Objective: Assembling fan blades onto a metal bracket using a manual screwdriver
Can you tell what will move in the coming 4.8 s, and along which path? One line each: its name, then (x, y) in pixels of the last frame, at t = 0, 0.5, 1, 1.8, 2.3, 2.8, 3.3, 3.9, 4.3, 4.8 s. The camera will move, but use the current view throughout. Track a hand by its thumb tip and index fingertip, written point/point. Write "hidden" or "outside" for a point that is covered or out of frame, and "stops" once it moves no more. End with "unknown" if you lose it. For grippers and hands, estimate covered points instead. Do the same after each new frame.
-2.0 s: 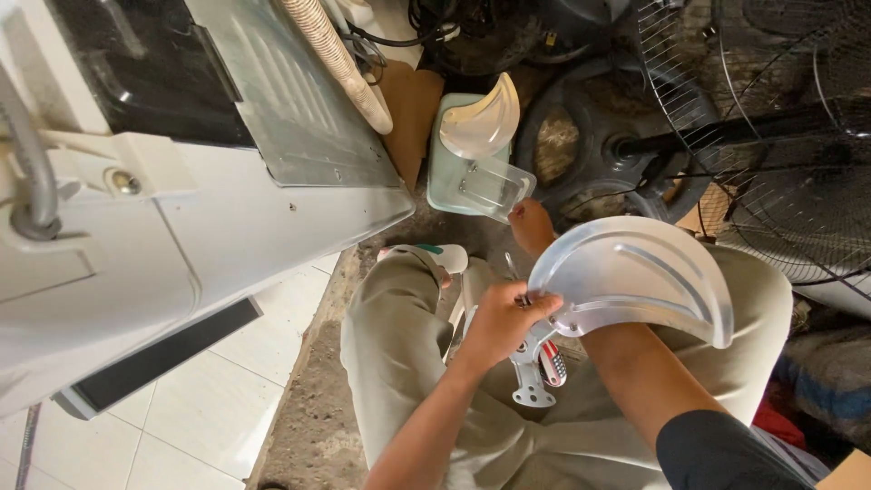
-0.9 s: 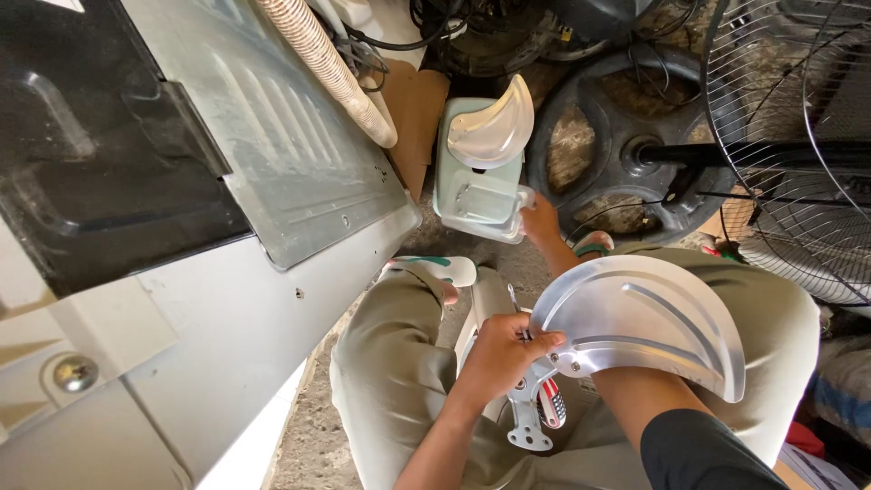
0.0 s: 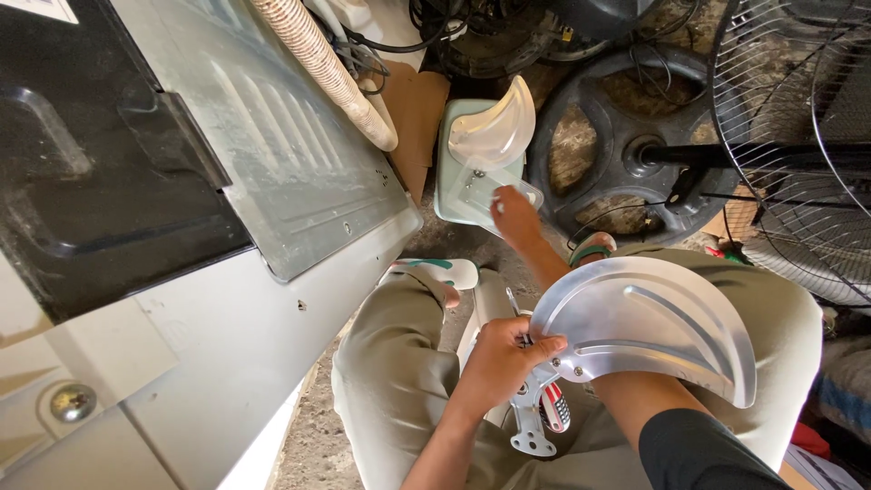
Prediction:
silver fan blade with three-arm metal bracket: (634, 332) (601, 293) (597, 293) (598, 297) (564, 254) (494, 200) (527, 216) (648, 303) (641, 295) (707, 338)
stars-and-stripes screwdriver: (550, 399) (535, 376) (529, 373) (530, 373) (522, 349) (519, 309) (560, 330) (653, 427) hidden hidden
left hand: (564, 342)/(559, 355) (535, 315)/(529, 329) (530, 315)/(526, 327) (533, 317)/(528, 330) (505, 298)/(511, 295) (481, 249)/(478, 286) (489, 282)/(498, 298) (582, 377)/(592, 388) (574, 385)/(588, 390) (619, 422)/(641, 405)
right hand: (496, 202)/(494, 194) (471, 194)/(464, 188) (468, 192)/(474, 197) (466, 210)/(467, 196) (466, 200)/(465, 201) (529, 180)/(524, 171) (650, 288)/(645, 269) (678, 451)/(679, 438) (628, 443)/(623, 442) (643, 444)/(649, 444)

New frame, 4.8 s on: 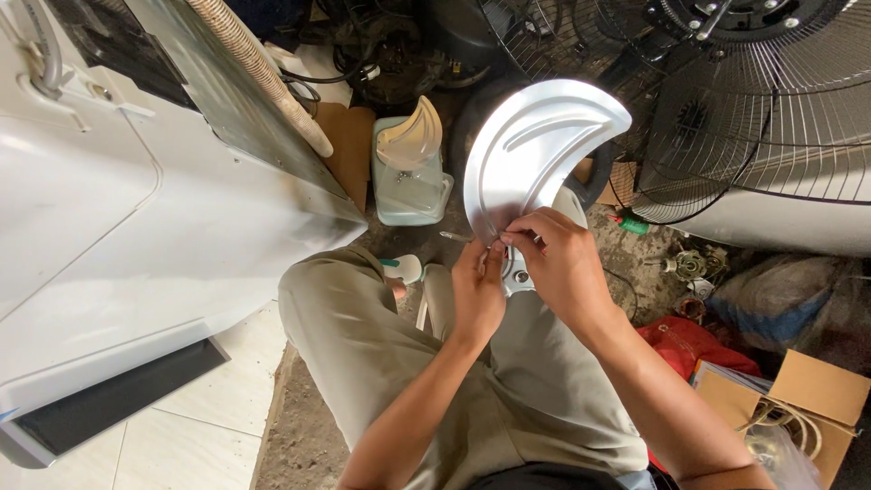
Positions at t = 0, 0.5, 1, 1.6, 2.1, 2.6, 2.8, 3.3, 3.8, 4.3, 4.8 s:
silver fan blade with three-arm metal bracket: (531, 155) (527, 148) (518, 144) (485, 127) (500, 135) (473, 137) (450, 134) (464, 135) (464, 134) (454, 136) (446, 132)
stars-and-stripes screwdriver: hidden hidden hidden (519, 239) (531, 213) (630, 251) (529, 269) (518, 251) (517, 246) (522, 231) (515, 228)
left hand: (500, 240)/(511, 224) (497, 231)/(506, 219) (490, 224)/(499, 209) (463, 213)/(466, 206) (472, 212)/(475, 207) (458, 206)/(469, 218) (442, 219)/(438, 205) (453, 218)/(452, 204) (451, 216)/(450, 204) (437, 211)/(439, 194) (435, 203)/(437, 190)
right hand: (507, 233)/(511, 230) (506, 218)/(508, 216) (505, 218)/(501, 215) (557, 216)/(532, 191) (530, 234)/(533, 195) (636, 272)/(673, 244) (525, 290)/(556, 264) (515, 272)/(544, 249) (515, 264)/(543, 242) (532, 227)/(560, 257) (543, 235)/(547, 230)

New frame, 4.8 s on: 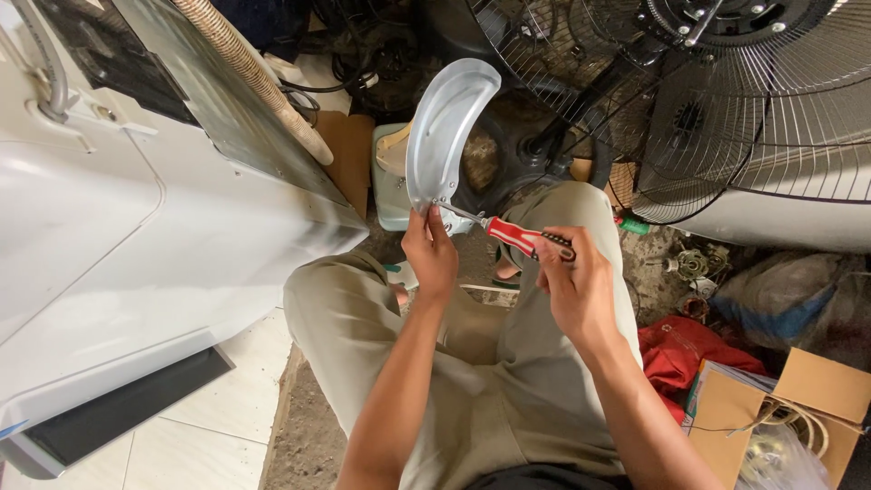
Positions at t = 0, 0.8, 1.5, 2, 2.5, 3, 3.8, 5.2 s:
silver fan blade with three-arm metal bracket: (442, 142) (449, 145) (447, 144) (450, 145) (446, 145) (451, 146) (463, 154) (464, 158)
stars-and-stripes screwdriver: (512, 235) (503, 244) (497, 238) (497, 240) (493, 240) (490, 247) (481, 263) (484, 255)
right hand: (539, 242)/(543, 237) (509, 263)/(527, 245) (520, 231)/(512, 241) (515, 231)/(505, 254) (497, 262)/(503, 240) (491, 267)/(504, 250) (483, 255)/(479, 258) (489, 244)/(468, 258)

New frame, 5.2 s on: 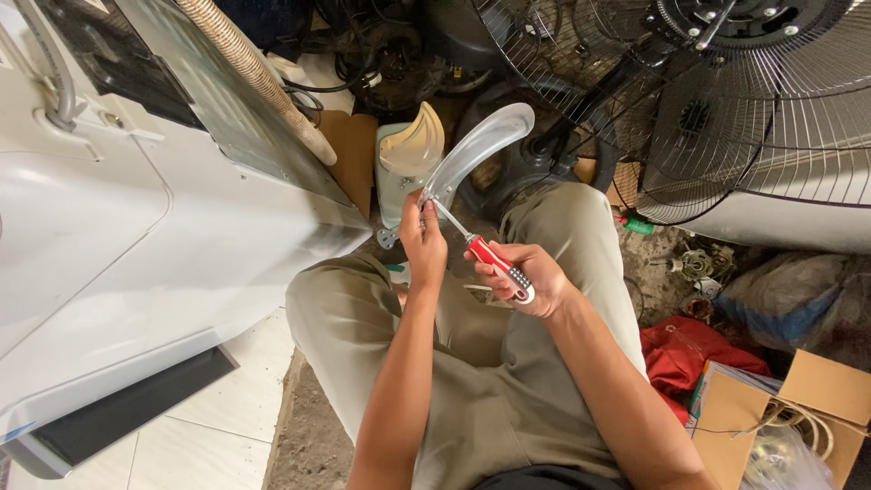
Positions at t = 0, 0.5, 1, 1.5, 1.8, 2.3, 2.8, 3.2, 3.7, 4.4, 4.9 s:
silver fan blade with three-arm metal bracket: (467, 158) (479, 161) (394, 156) (368, 173) (370, 173) (364, 171) stops
stars-and-stripes screwdriver: (487, 256) (494, 258) (525, 241) (477, 168) (468, 156) (460, 144) (453, 149) (451, 148) (482, 119) (552, 179) (603, 244)
silver crescent fan blade: (414, 146) (414, 146) (414, 146) (414, 146) (414, 146) (418, 128) (413, 131) (412, 128) (424, 92) (486, 160) (510, 216)
left hand: (425, 200)/(428, 188) (438, 202)/(446, 195) (398, 203)/(370, 193) (400, 207)/(369, 199) (402, 205)/(373, 198) (391, 205)/(383, 195) (391, 209)/(383, 202) (387, 210)/(379, 203) (395, 212)/(383, 199) (410, 199)/(405, 202) (419, 207)/(410, 210)
right hand: (492, 245)/(471, 259) (494, 247)/(478, 260) (508, 233)/(515, 256) (463, 178)/(470, 181) (452, 166)/(461, 167) (440, 150)/(462, 152) (433, 158)/(457, 156) (435, 164)/(447, 156) (460, 121)/(477, 119) (523, 182)/(541, 181) (551, 245)/(573, 252)

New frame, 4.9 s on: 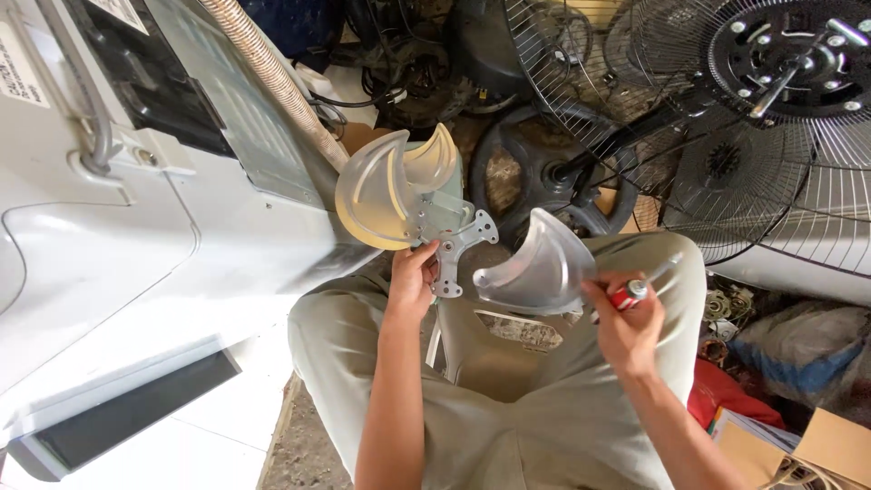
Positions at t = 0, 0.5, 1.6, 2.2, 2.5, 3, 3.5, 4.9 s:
silver fan blade with three-arm metal bracket: (381, 199) (444, 203) (407, 215) (422, 229) (434, 232) (435, 239) (446, 273) (447, 368)
stars-and-stripes screwdriver: (630, 293) (715, 303) (753, 247) (707, 247) (702, 249) (559, 286) (559, 282) (597, 149)
silver crescent fan blade: (542, 269) (586, 318) (635, 275) (618, 284) (625, 294) (633, 342) (658, 331) (528, 222)
left hand: (440, 236)/(430, 238) (504, 284)/(492, 255) (501, 283)/(498, 257) (530, 291)/(504, 295) (543, 298)/(521, 299) (547, 319)/(525, 310) (543, 374)/(528, 376) (499, 286)/(485, 304)
right hand: (574, 288)/(597, 298) (649, 294)/(683, 308) (690, 267)/(726, 259) (659, 266)/(679, 266) (660, 269)/(697, 270) (560, 320)/(560, 289) (570, 313)/(563, 288) (607, 162)/(572, 137)

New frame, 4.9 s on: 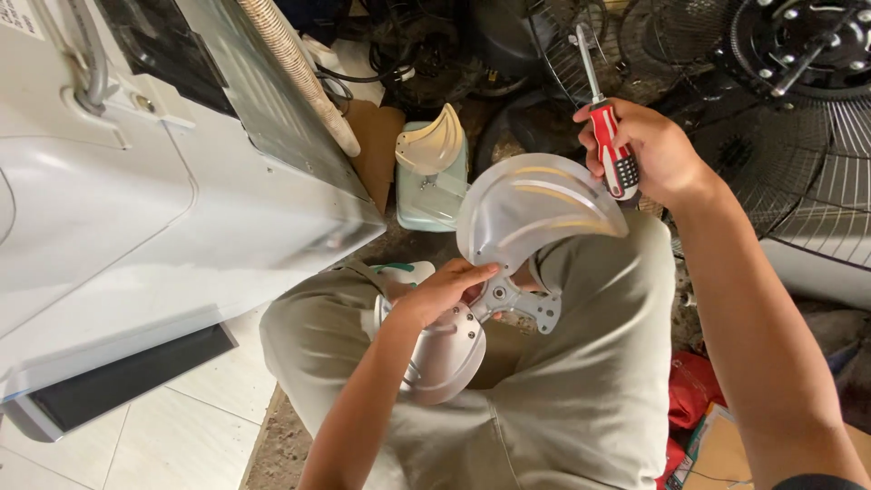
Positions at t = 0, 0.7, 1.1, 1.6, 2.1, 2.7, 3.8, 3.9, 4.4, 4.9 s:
silver fan blade with three-arm metal bracket: (441, 348) (439, 266) (427, 261) (411, 214) (403, 209) (411, 193) (430, 342) (437, 351) (502, 366) (510, 365)
stars-and-stripes screwdriver: (606, 132) (481, 224) (466, 212) (430, 165) (416, 158) (426, 146) (488, 324) (494, 348) hidden hidden
silver crescent fan blade: (531, 204) (400, 109) (411, 95) (369, 49) (353, 60) (370, 52) (537, 179) (561, 191) (624, 204) (617, 200)
left hand: (498, 268)/(482, 287) (423, 170)/(419, 216) (421, 168)/(422, 192) (395, 121)/(391, 160) (380, 118)/(392, 143) (395, 104)/(409, 131) (502, 258)/(475, 288) (526, 290)/(493, 308) (615, 299)/(585, 322) (582, 284)/(569, 304)
right hand: (614, 146)/(581, 119) (470, 215)/(471, 199) (473, 197)/(463, 194) (442, 209)/(441, 208) (412, 176)/(417, 163) (403, 158)/(406, 155) (550, 222)/(552, 244) (570, 229)/(588, 247) (621, 239)/(632, 254) (620, 236)/(631, 252)

